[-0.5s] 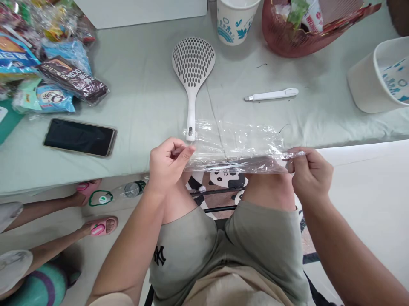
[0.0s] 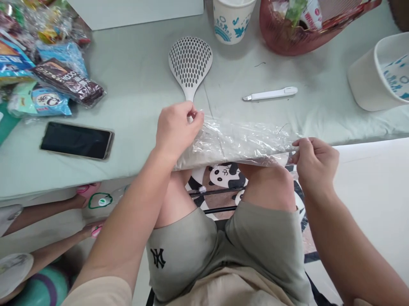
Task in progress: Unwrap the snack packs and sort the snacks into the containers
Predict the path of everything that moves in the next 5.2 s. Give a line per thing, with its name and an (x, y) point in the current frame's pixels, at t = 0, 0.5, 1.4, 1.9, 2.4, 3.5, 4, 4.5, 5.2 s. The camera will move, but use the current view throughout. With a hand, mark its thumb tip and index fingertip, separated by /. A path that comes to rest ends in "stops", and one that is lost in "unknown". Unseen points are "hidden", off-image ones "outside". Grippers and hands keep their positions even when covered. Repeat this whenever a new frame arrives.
clear plastic wrap sheet: (240, 143) (247, 141) (245, 145) (247, 147) (238, 156) (319, 198) (248, 198) (250, 196) (241, 204)
left hand: (200, 114)/(194, 123) (215, 122)/(206, 108) (201, 145)/(205, 150) (207, 149)/(216, 148) (214, 158)/(219, 164) (248, 221)/(245, 212) (231, 242)/(235, 257) (252, 179)/(251, 210) (246, 217)/(233, 226)
right hand: (298, 145)/(292, 148) (305, 157)/(320, 149) (288, 143)/(286, 149) (281, 137)/(278, 137) (256, 166)/(251, 152) (359, 211)/(264, 175) (262, 175)/(242, 163) (249, 218)/(235, 223) (246, 201)/(235, 195)

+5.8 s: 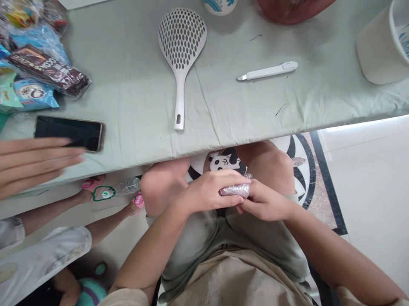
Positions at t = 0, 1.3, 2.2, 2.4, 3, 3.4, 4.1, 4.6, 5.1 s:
clear plastic wrap sheet: (235, 190) (222, 167) (223, 72) (218, 66) hidden hidden outside stops
brown cocoa snack packets: (50, 71) (50, 71) (50, 71) (50, 71) (50, 71) (50, 71) (48, 70) (204, 66) (216, 70)
clear plastic wrap sheet: (50, 71) (50, 71) (50, 71) (50, 71) (50, 71) (50, 71) (48, 70) (204, 66) (217, 67)
left hand: (243, 200)/(250, 182) (229, 169)/(237, 162) (221, 63)/(225, 45) (216, 58)/(216, 55) (182, 51)/(181, 48) (150, 39)/(152, 37) outside (191, 67)/(190, 66) (234, 57)/(229, 58)
right hand: (239, 202)/(242, 213) (238, 168)/(232, 173) (218, 64)/(222, 53) (211, 60)/(213, 61) outside outside (66, 89)/(69, 76) (199, 94)/(223, 73) (222, 106)/(221, 97)

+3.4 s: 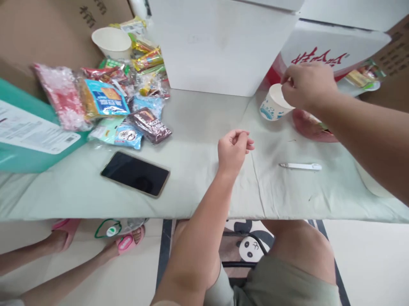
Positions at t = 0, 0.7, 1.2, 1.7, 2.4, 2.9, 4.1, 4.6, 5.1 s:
brown cocoa snack packets: (151, 125) (153, 123) (281, 163) (289, 167) (276, 160) (280, 160) (270, 156) (269, 157) (265, 158)
clear plastic wrap sheet: (151, 125) (153, 123) (281, 163) (290, 166) (278, 160) (280, 159) (272, 157) (273, 159) (267, 175)
white utility knife: (301, 166) (301, 166) (301, 166) (301, 166) (314, 181) (295, 190) (307, 171) (320, 183) (320, 183)
left hand: (244, 135)/(248, 135) (146, 142)/(155, 148) (276, 164)/(267, 157) (304, 165)/(292, 158) (277, 150)/(270, 148) (279, 154)/(277, 140) (273, 148)/(262, 130) (272, 150)/(263, 134) (264, 143)/(259, 136)
right hand: (276, 89)/(275, 93) (158, 137)/(163, 128) (266, 173)/(284, 163) (286, 189)/(288, 185) (303, 178)/(304, 182) (288, 172)/(278, 182) (288, 173)/(292, 163) (274, 172)/(277, 175) (272, 207)/(273, 209)

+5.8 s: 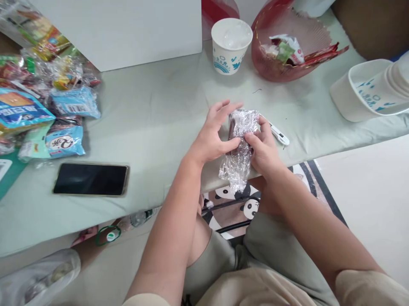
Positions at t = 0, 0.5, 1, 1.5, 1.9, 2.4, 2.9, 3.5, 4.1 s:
brown cocoa snack packets: (243, 132) (230, 142) (239, 134) (242, 133) (243, 134) (238, 134) (236, 137) (233, 135) (221, 131)
clear plastic wrap sheet: (240, 151) (233, 155) (239, 131) (243, 125) (246, 124) (241, 128) (242, 131) (247, 128) (244, 117)
left hand: (234, 139)/(242, 106) (219, 104)/(218, 111) (232, 111)/(220, 107) (246, 130)/(232, 121) (240, 127)/(233, 127) (237, 122)/(234, 122) (244, 125)/(242, 110) (243, 118)/(240, 107) (229, 121)/(224, 117)
right hand: (243, 133)/(251, 118) (231, 145)/(236, 123) (241, 137)/(249, 119) (242, 136)/(246, 126) (242, 135)/(246, 122) (239, 137)/(249, 113) (241, 137)/(244, 133) (253, 125)/(256, 132) (241, 137)/(245, 136)

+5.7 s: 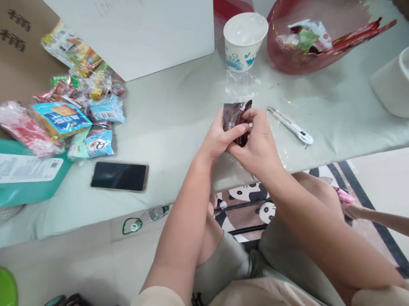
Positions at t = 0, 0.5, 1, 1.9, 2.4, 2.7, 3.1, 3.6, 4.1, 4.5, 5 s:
brown cocoa snack packets: (237, 123) (242, 130) (245, 130) (249, 136) (267, 131) (310, 111) outside (336, 16) stops
clear plastic wrap sheet: (243, 119) (248, 139) (240, 143) (231, 138) (228, 127) (237, 124) (250, 128) (250, 134) (245, 138) (247, 145) (256, 152)
left hand: (254, 123)/(242, 114) (232, 113)/(239, 107) (224, 107)/(232, 105) (213, 105)/(220, 101) (199, 109)/(204, 98) (198, 109)/(202, 101) (209, 102)/(213, 95) (214, 100)/(222, 91) (200, 107)/(204, 105) (232, 121)/(230, 121) (237, 122)/(228, 130)
right hand: (227, 143)/(240, 122) (232, 143)/(249, 123) (238, 140)/(255, 119) (252, 143)/(251, 134) (257, 132)/(262, 123) (292, 117)/(300, 102) outside (271, 110)/(278, 71) (298, 119)/(295, 125) (292, 133)/(292, 132) (301, 136)/(303, 134)

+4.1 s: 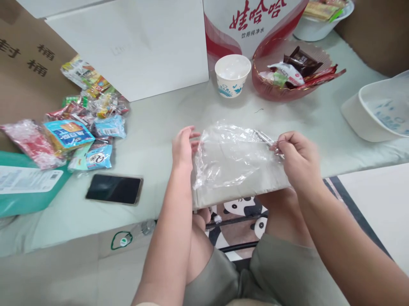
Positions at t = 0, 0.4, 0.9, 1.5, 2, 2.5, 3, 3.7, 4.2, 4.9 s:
clear plastic wrap sheet: (231, 157) (234, 164) (241, 170) (254, 173) (248, 166) (259, 175) (258, 183) (263, 192) (263, 186) (256, 186)
left hand: (193, 129)/(196, 128) (220, 142)/(219, 142) (224, 143)/(217, 150) (216, 137)/(215, 145) (220, 161)/(224, 151) (242, 206)/(232, 208) (236, 212)/(223, 189) (229, 192)/(215, 200) (210, 185)/(201, 195) (203, 183)/(197, 182)
right hand: (276, 143)/(274, 148) (272, 154)/(272, 154) (279, 158)/(281, 156) (299, 189)/(298, 178) (261, 192)/(256, 194) (290, 194)/(282, 193) (292, 205)/(284, 194) (323, 191)/(311, 196) (325, 177)/(315, 178) (317, 179)/(318, 182)

